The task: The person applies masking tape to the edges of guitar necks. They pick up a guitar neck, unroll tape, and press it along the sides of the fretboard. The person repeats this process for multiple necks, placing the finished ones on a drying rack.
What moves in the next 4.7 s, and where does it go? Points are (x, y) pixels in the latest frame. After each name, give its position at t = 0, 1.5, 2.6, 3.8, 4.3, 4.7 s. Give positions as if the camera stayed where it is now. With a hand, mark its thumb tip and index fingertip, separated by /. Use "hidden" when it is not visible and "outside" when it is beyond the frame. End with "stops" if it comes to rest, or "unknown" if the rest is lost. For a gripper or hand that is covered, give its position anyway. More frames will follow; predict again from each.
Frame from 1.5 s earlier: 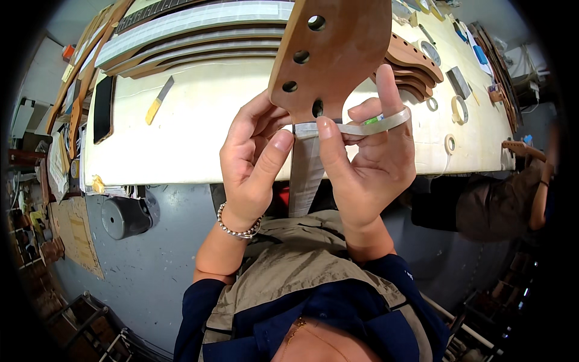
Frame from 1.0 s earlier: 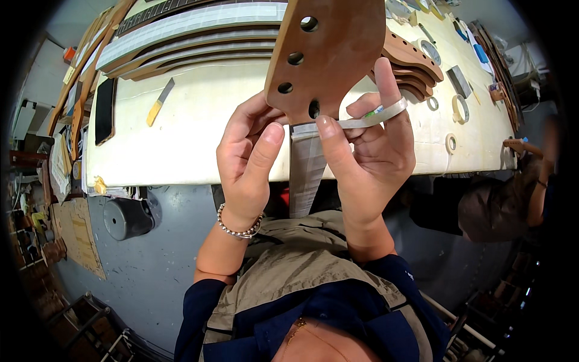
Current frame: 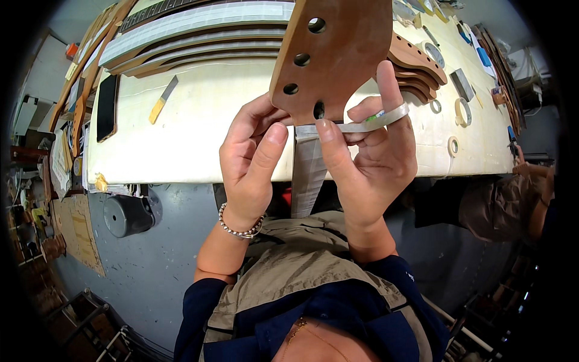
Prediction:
blade knife with yellow taped handle: (164, 100) (164, 100) (330, 177) (190, 163) (208, 114) (209, 118)
thin, nearly used-up narrow tape roll: (385, 117) (390, 117) (391, 118) (409, 118) (410, 124) (410, 124)
large beige masking tape roll: (463, 111) (463, 111) (463, 111) (463, 111) (467, 111) (442, 130)
left hand: (278, 130)/(281, 90) (322, 117)/(290, 62) (318, 160)/(308, 160) (200, 131)/(202, 139) (201, 115)/(194, 105) (244, 150)/(236, 146)
right hand: (323, 126)/(376, 67) (366, 116)/(395, 87) (388, 127)/(370, 96) (396, 132)/(407, 125) (471, 98)/(463, 96) (411, 151)/(445, 98)

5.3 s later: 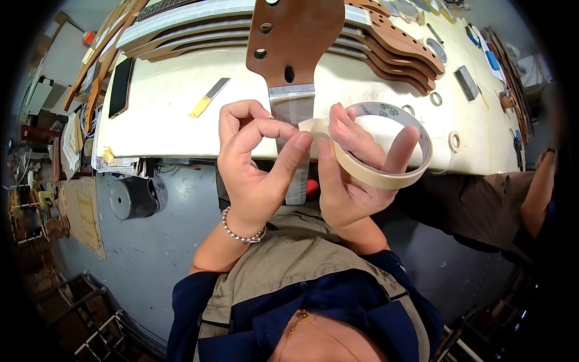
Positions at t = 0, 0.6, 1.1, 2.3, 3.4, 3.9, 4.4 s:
blade knife with yellow taped handle: (209, 97) (209, 97) (209, 97) (209, 97) (311, 138) (308, 140) hidden
large beige masking tape roll: (382, 145) (418, 103) (417, 97) (402, 92) (398, 95) (373, 279) (471, 120)
left hand: (314, 145)/(294, 138) (279, 108)/(269, 111) (283, 105)/(271, 118) (217, 85)/(216, 80) (307, 109)/(300, 118) (302, 110)/(293, 123) (205, 81)/(209, 83)
right hand: (320, 149)/(397, 110) (369, 80)/(411, 47) (371, 76)/(413, 45) (357, 82)/(382, 46) (349, 84)/(367, 53) (313, 197)/(317, 180) (473, 101)/(479, 95)

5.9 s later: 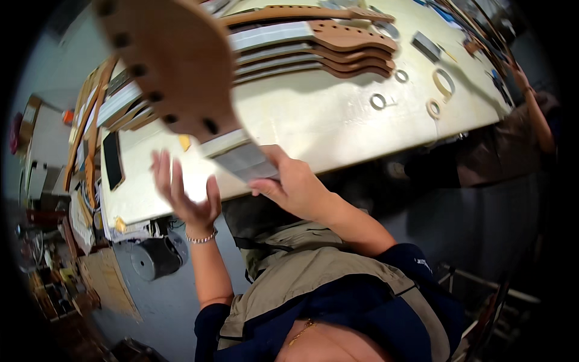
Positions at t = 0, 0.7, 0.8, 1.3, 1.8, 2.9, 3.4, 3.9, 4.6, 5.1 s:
wooden guitar neck with taped fretboard: (222, 140) (297, 163) (294, 163) (285, 155) (263, 164) stops
small thick cream roll of narrow tape: (433, 109) (433, 109) (433, 109) (436, 109) (438, 137) (308, 155) (433, 137) (439, 131) stops
left hand: (215, 177)/(182, 162) (203, 195)/(193, 167) (200, 193)/(195, 165) (196, 182)/(192, 160) (204, 180)/(197, 166) (258, 188)/(245, 184) (174, 198)/(175, 200) (166, 191)/(170, 191) (168, 201)/(160, 198) (178, 203)/(178, 188)
right hand: (247, 186)/(253, 156) (212, 195)/(215, 188) (217, 192)/(223, 183) (431, 116)/(434, 112) (449, 152)/(440, 138) (264, 169)/(290, 130) (426, 136)/(438, 121) (434, 127)/(444, 115) (431, 129)/(442, 118) (429, 129)/(443, 119)

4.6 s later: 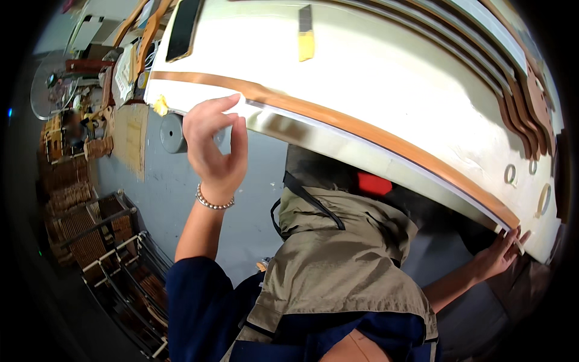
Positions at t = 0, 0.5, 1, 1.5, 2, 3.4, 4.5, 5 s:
wooden guitar neck with taped fretboard: (353, 127) (353, 127) (353, 127) (353, 127) (353, 127) (353, 127) (345, 153) hidden
small thick cream roll of narrow tape: (517, 243) (517, 242) (515, 244) (516, 244) (516, 243) (519, 239) (499, 278) hidden
left hand: (241, 115)/(234, 110) (254, 121)/(264, 104) (306, 136)/(330, 132) (382, 169)/(409, 162) (455, 205)/(468, 199) (479, 213)/(496, 212) (446, 287)/(482, 285) unknown
right hand: (514, 234)/(525, 231) (514, 233)/(525, 233) (511, 229)/(524, 233) (510, 225)/(524, 233) (508, 224)/(523, 232) (515, 228)/(519, 221) (490, 267)/(501, 228) unknown

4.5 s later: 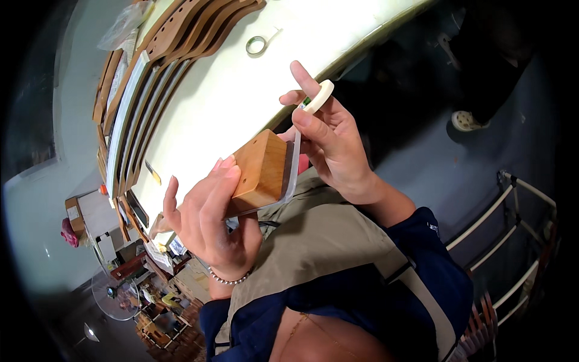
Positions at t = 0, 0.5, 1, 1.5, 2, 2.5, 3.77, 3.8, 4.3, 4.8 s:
wooden guitar neck with taped fretboard: (240, 181) (96, 290) (168, 118) (234, 141) (230, 159) stops
small thick cream roll of narrow tape: (317, 98) (96, 132) hidden (168, 155) (176, 161) (108, 198) (181, 163) (189, 159) stops
left hand: (230, 208)/(230, 170) (109, 327)/(70, 324) (98, 347)/(75, 333) (175, 218)/(159, 218) (172, 221)/(159, 239) (175, 221)/(161, 232) (176, 220)/(163, 226) (175, 220)/(164, 226) (173, 221)/(166, 224) (178, 217)/(172, 219)
right hand: (298, 115)/(291, 73) (78, 177)/(86, 139) unknown

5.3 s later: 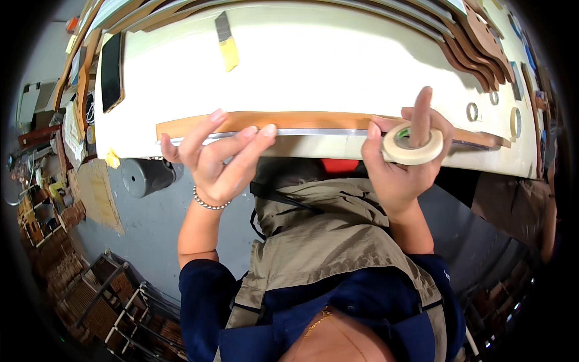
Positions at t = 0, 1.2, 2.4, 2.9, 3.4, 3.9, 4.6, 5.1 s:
blade knife with yellow taped handle: (226, 42) (226, 42) (226, 42) (223, 23) (265, 33) (444, 153) (438, 150) (438, 152)
small thick cream roll of narrow tape: (413, 144) (513, 160) (511, 158) (496, 153) (497, 153) (498, 153) (490, 232) (510, 159)
left hand: (262, 133)/(274, 134) (319, 135)/(340, 133) (473, 159)/(486, 147) (243, 29)/(213, 44) (273, 9)/outside (451, 141)/(443, 112) (446, 136)/(438, 110) (450, 138)/(437, 100)
right hand: (378, 122)/(418, 83) (507, 150)/(517, 144) (502, 146)/(517, 144) (478, 135)/(504, 130) (472, 131)/(500, 127) (471, 129)/(499, 125) (461, 222)/(478, 216) (469, 139)/(484, 125)

